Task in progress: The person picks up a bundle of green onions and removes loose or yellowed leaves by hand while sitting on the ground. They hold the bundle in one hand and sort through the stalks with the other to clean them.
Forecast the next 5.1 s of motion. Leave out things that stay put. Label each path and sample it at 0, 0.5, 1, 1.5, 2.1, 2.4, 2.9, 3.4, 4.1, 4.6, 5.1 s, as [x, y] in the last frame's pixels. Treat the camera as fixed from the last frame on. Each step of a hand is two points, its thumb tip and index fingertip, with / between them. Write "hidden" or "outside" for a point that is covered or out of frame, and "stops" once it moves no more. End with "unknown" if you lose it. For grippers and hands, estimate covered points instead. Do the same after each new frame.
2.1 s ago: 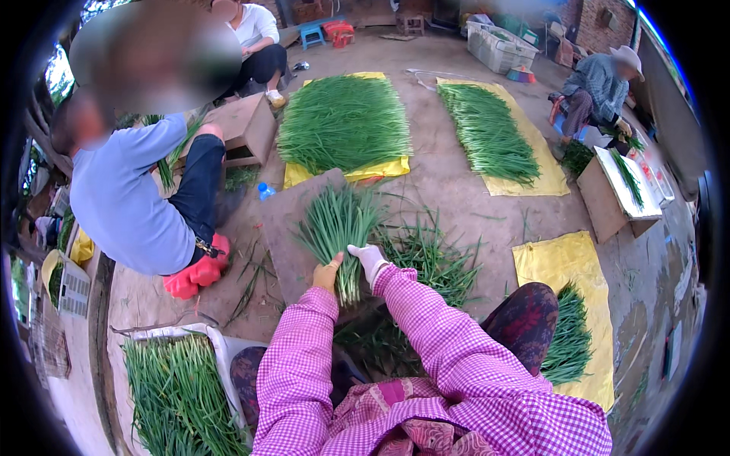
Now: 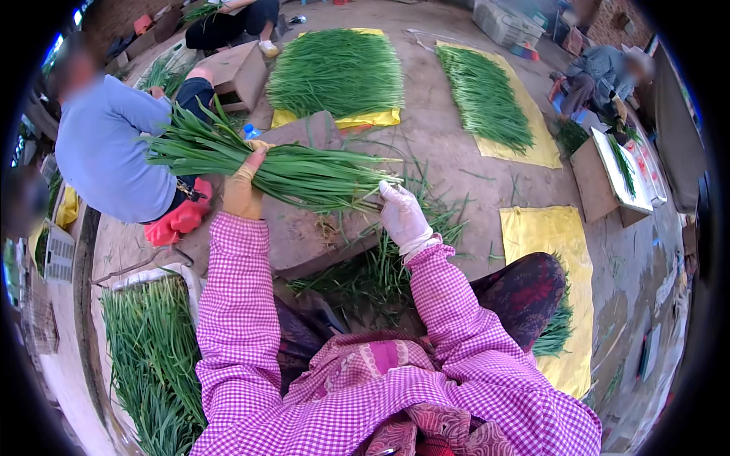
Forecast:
bundle of green onions: [279, 171] [266, 162] [276, 177] [277, 163] [274, 170] [269, 171] [253, 167] [252, 177] [235, 198] stops
left hand: [262, 151]/[259, 147] [222, 151]/[230, 147] [241, 154]/[247, 153] [225, 163]/[240, 154] [220, 159]/[231, 153] [223, 155]/[230, 149] [268, 158]/[271, 151] [249, 169]/[254, 162] [187, 181]/[203, 193] [201, 188]/[209, 195] [193, 188]/[209, 194]
right hand: [383, 183]/[370, 179] [425, 171]/[416, 161] [405, 176]/[394, 194] [360, 191]/[354, 177] [356, 174]/[351, 179] [437, 171]/[425, 177] [372, 180]/[367, 167] [415, 194]/[420, 195] [395, 221]/[396, 221] [342, 204]/[343, 202] [337, 211]/[343, 201]

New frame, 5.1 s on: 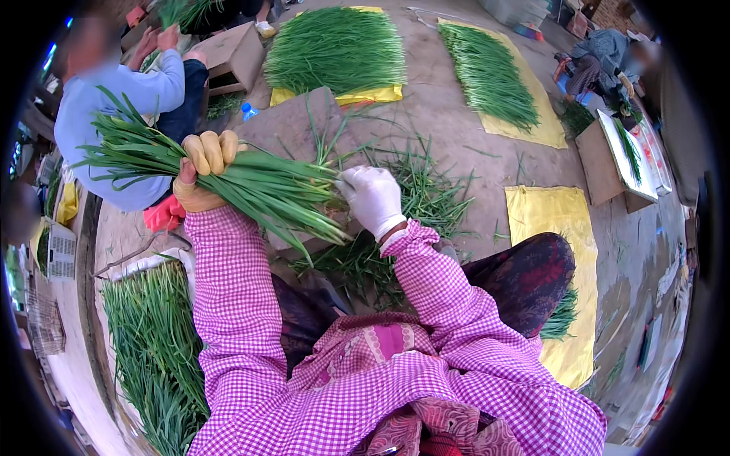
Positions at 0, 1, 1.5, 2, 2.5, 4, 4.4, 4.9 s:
bundle of green onions: [225, 173] [235, 189] [217, 181] [236, 176] [244, 162] [267, 167] [255, 166] [260, 169]
left hand: [184, 166]/[202, 172] [175, 176]/[187, 189] [146, 167]/[157, 177] [192, 155]/[193, 136] [186, 140]/[199, 139] [245, 136]/[257, 136] [202, 138]/[213, 130] [225, 139]/[233, 117]
right hand: [339, 186]/[345, 176] [371, 175]/[362, 168] [377, 191]/[372, 191] [339, 180]/[325, 173] [420, 152]/[412, 150] [358, 175]/[365, 175] [427, 179]/[431, 178] [356, 192]/[343, 182]

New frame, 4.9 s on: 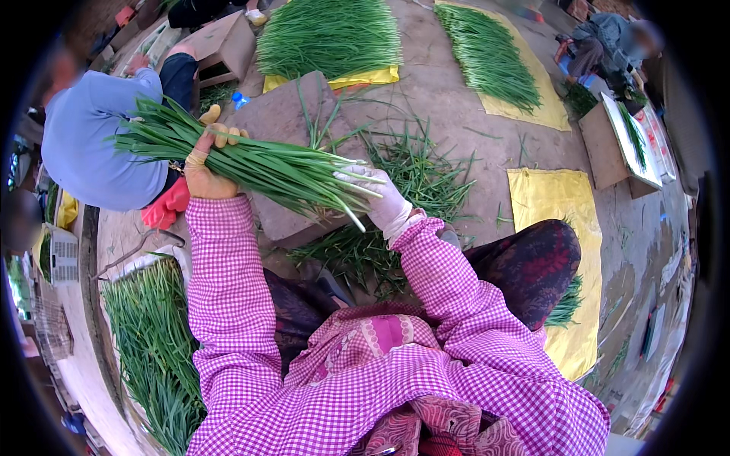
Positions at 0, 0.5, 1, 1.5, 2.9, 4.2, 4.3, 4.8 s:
bundle of green onions: [245, 162] [230, 168] [244, 164] [231, 160] [235, 151] [241, 146] [242, 145] [264, 155]
left hand: [208, 134]/[215, 111] [183, 137]/[191, 140] [207, 133]/[212, 135] [173, 157]/[183, 153] [184, 153]/[192, 148] [183, 157]/[195, 146] [183, 157]/[195, 145] [208, 147]/[223, 140]
right hand: [347, 180]/[334, 169] [427, 141]/[424, 139] [331, 172]/[330, 166] [413, 152]/[412, 148] [404, 162]/[402, 153] [428, 152]/[422, 151] [436, 150]/[437, 147] [343, 159]/[333, 148]

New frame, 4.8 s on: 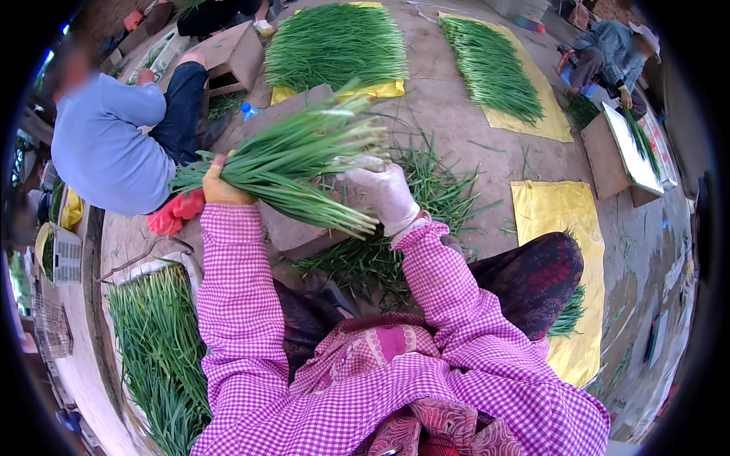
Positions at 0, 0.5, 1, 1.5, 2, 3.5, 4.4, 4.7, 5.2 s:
bundle of green onions: [274, 165] [273, 165] [269, 165] [267, 165] [281, 170] [273, 168] [278, 158] [288, 160] [267, 157]
left hand: [219, 155]/[233, 149] [217, 156]/[228, 150] [215, 151]/[226, 148] [215, 156]/[225, 152] [242, 150]/[250, 149] [218, 157]/[229, 153] [222, 155]/[233, 147] [233, 155]/[244, 147] [210, 161]/[218, 149]
right hand: [352, 172]/[343, 161] [379, 141]/[376, 133] [359, 156]/[364, 147] [402, 138]/[396, 134] [356, 154]/[367, 147] [393, 154]/[383, 157] [422, 143]/[415, 138] [346, 176]/[338, 164] [393, 183]/[387, 176]

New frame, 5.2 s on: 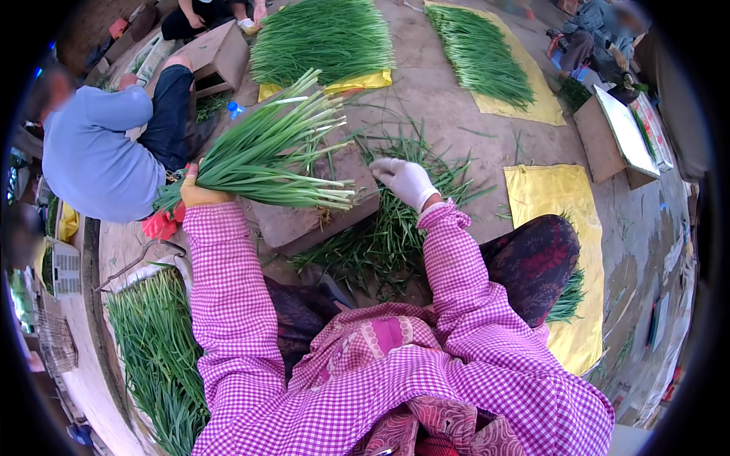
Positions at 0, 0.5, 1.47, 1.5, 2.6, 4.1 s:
bundle of green onions: [251, 157] [263, 162] [427, 137] [431, 139] [463, 153] [474, 158]
left hand: [195, 166]/[202, 154] [207, 161]/[217, 151] [333, 146]/[327, 118] [327, 144]/[323, 119] [384, 197]/[381, 184] [397, 216]/[413, 194]
right hand: [378, 174]/[373, 168] [370, 156]/[365, 160] [405, 141]/[407, 116] [423, 135]/[419, 115] [484, 133]/[474, 105] [502, 142]/[475, 99]

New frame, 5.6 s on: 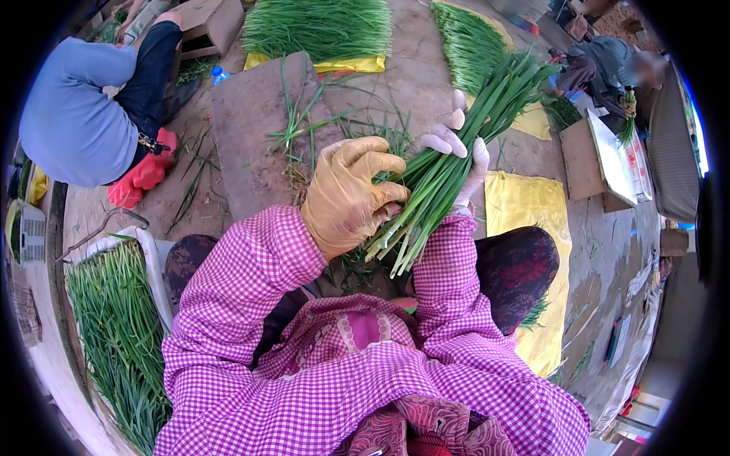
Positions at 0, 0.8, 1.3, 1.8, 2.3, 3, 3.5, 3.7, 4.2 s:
bundle of green onions: [456, 160] [459, 164] [429, 128] [328, 101] [377, 129] [308, 134] [304, 132] [319, 134] [317, 139]
left hand: [382, 211]/[403, 195] [299, 152]/[315, 124] [384, 235]/[371, 154] [344, 168]/[350, 155] [348, 194]/[332, 133] [322, 157]/[344, 126] [315, 151]/[342, 138] [324, 160]/[352, 155] [324, 158]/[352, 150]
right hand: [483, 142]/[458, 98] [493, 146]/[466, 97] [414, 124]/[409, 109] [400, 132]/[390, 125] [348, 150]/[341, 144] [315, 198]/[300, 186] [380, 151]/[372, 158] [381, 133]/[380, 124] [431, 127]/[435, 132]

